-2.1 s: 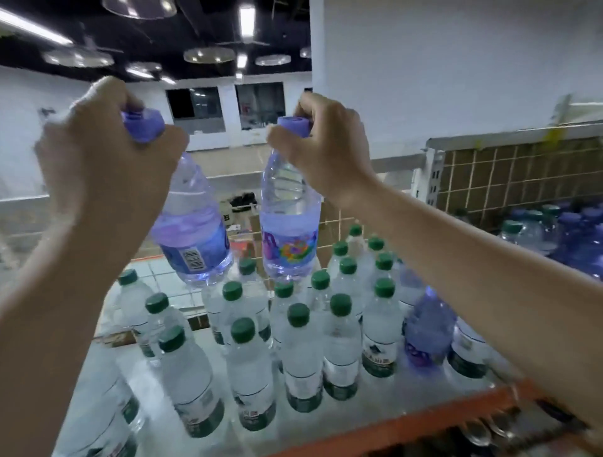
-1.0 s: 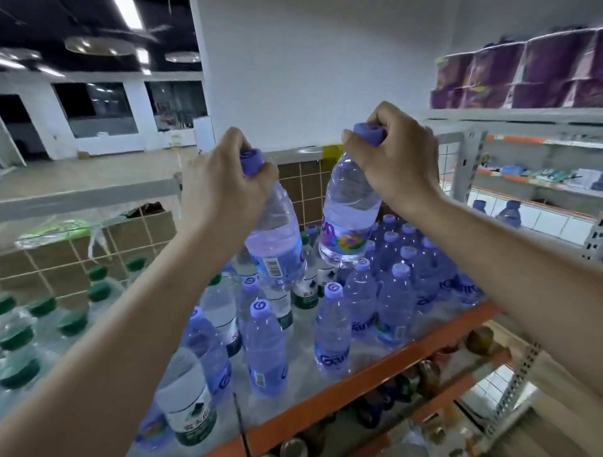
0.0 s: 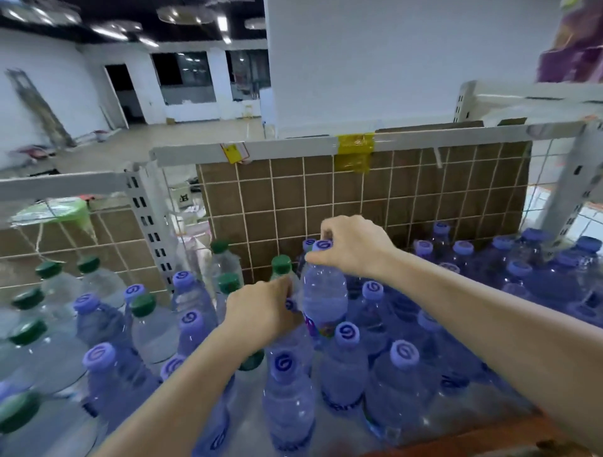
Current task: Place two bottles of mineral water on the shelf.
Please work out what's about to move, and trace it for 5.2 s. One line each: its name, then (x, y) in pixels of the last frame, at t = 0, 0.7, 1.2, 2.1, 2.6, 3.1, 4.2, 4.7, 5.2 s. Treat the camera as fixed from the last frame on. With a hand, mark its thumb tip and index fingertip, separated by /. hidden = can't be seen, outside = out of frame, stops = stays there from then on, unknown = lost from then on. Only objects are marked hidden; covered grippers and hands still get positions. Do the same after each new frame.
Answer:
blue-capped water bottle: (290, 344) (267, 351) stops
blue-capped water bottle: (323, 292) (311, 328) stops
green-capped water bottle: (236, 316) (236, 316) (240, 323) outside outside outside outside outside outside
green-capped water bottle: (282, 278) (282, 278) (285, 299) (145, 221) outside outside outside outside outside
left hand: (301, 304)/(287, 290) (275, 301)/(251, 307) (230, 286)/(219, 269) outside unknown
right hand: (305, 251)/(328, 245) (280, 299)/(312, 286) (263, 279)/(278, 265) (75, 126)/(102, 119) outside outside outside outside outside

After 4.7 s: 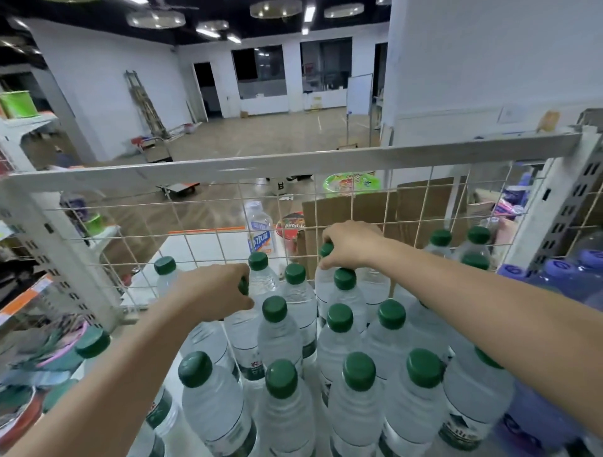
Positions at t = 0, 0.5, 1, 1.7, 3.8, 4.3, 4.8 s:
green-capped water bottle: (329, 283) (337, 273) hidden hidden hidden hidden hidden
green-capped water bottle: outside outside outside outside (132, 197) (70, 258) (120, 302)
green-capped water bottle: outside outside outside outside (338, 191) (194, 197) (202, 258)
left hand: (254, 295)/(241, 287) (305, 249)/(278, 240) (546, 222)/(499, 227) outside (111, 31)/(70, 63) (68, 160)/(53, 165) (135, 258)/(118, 259)
right hand: (317, 262)/(330, 251) (361, 226)/(369, 224) (578, 211)/(585, 214) outside (322, 89)/(342, 83) (184, 118)/(205, 117) (182, 221)/(198, 210)

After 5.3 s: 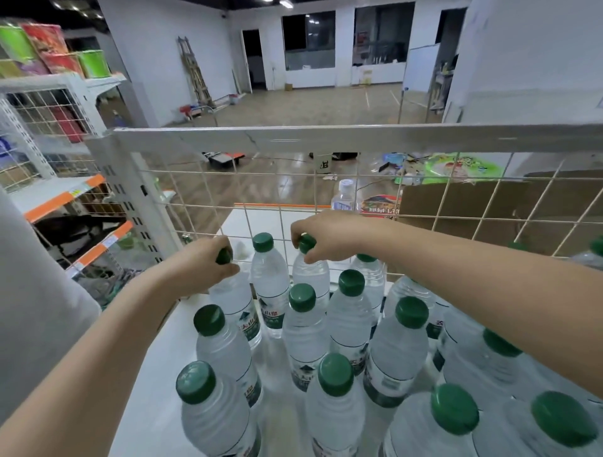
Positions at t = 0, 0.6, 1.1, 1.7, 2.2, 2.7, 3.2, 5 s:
green-capped water bottle: (234, 302) (244, 315) hidden hidden hidden hidden hidden hidden
green-capped water bottle: outside outside outside outside outside outside outside (108, 315)
green-capped water bottle: outside outside outside outside outside outside outside (260, 321)
left hand: (241, 265)/(231, 259) (315, 212)/(293, 205) outside outside outside outside outside (96, 218)/(51, 234)
right hand: (303, 253)/(295, 241) (344, 216)/(343, 208) outside outside outside outside outside (196, 212)/(245, 208)

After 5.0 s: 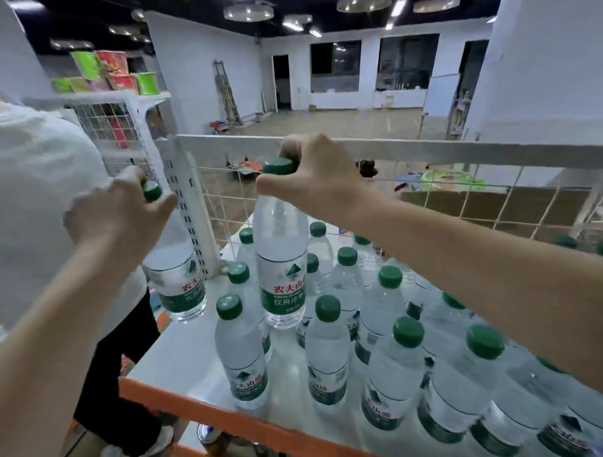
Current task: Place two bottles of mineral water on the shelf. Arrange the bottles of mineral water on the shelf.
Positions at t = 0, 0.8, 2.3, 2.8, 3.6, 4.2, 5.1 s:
green-capped water bottle: (172, 259) (208, 318) hidden hidden hidden hidden hidden
green-capped water bottle: (281, 247) (282, 329) hidden hidden hidden hidden hidden
left hand: (178, 188)/(149, 196) (212, 263)/(199, 269) outside outside outside outside outside
right hand: (249, 179)/(278, 178) (267, 298)/(281, 284) outside outside outside outside outside

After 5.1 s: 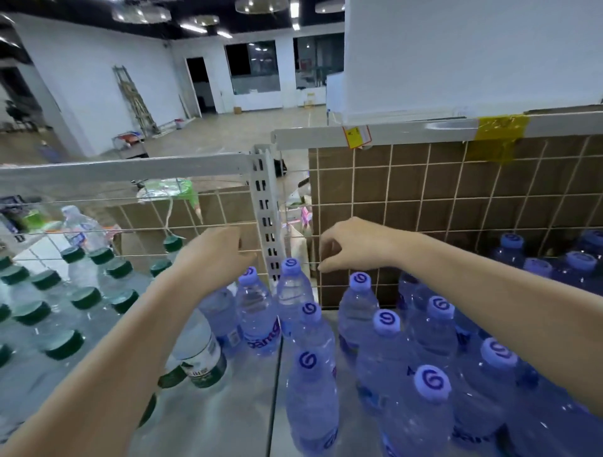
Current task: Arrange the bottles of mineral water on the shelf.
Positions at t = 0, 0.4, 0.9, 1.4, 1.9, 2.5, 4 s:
blue-capped water bottle: (256, 313) (257, 317) (258, 317) (318, 295) (328, 294) (321, 292) (321, 273)
blue-capped water bottle: (293, 294) (288, 297) (295, 298) (370, 261) (389, 280) (387, 286) (387, 286)
blue-capped water bottle: (221, 320) (221, 320) (221, 320) (221, 320) (221, 320) (220, 317) (294, 302)
left hand: (252, 252)/(239, 255) (245, 274)/(242, 273) (249, 276)/(249, 273) (319, 267)/(310, 255) (326, 271)/(317, 266) (216, 273)/(211, 269) (305, 279)/(295, 273)
right hand: (314, 268)/(321, 258) (286, 279)/(286, 257) (294, 280)/(301, 267) (358, 248)/(374, 240) (373, 265)/(395, 259) (314, 260)/(326, 253) (310, 252)/(326, 245)

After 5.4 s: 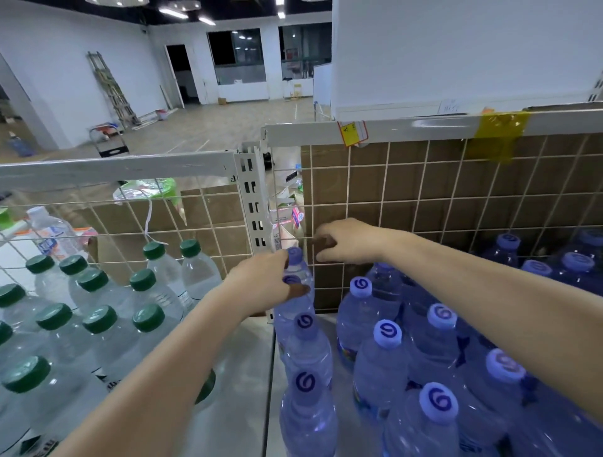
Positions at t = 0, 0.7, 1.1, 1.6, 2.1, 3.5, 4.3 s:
blue-capped water bottle: (380, 370) (380, 370) (380, 370) (380, 370) (380, 370) (384, 322) (382, 322)
blue-capped water bottle: (357, 318) (353, 308) (339, 273) (337, 267) hidden (346, 259) (346, 259)
blue-capped water bottle: (425, 276) (425, 276) (425, 276) (425, 276) (425, 276) hidden (553, 261)
blue-capped water bottle: (384, 287) (384, 287) (384, 287) (384, 287) (384, 287) (386, 269) (389, 269)
blue-capped water bottle: (307, 351) (322, 352) (342, 318) (339, 323) (339, 322) (348, 336) (348, 336)
left hand: (309, 284)/(288, 268) (341, 324)/(321, 312) (353, 293)/(346, 274) (346, 290)/(349, 268) (370, 271)/(360, 261) (396, 290)/(382, 268) (401, 287)/(389, 267)
right hand: (313, 255)/(310, 238) (340, 282)/(356, 277) (328, 262)/(331, 255) (328, 259)/(324, 248) (363, 234)/(361, 226) (372, 264)/(373, 252) (430, 237)/(430, 239)

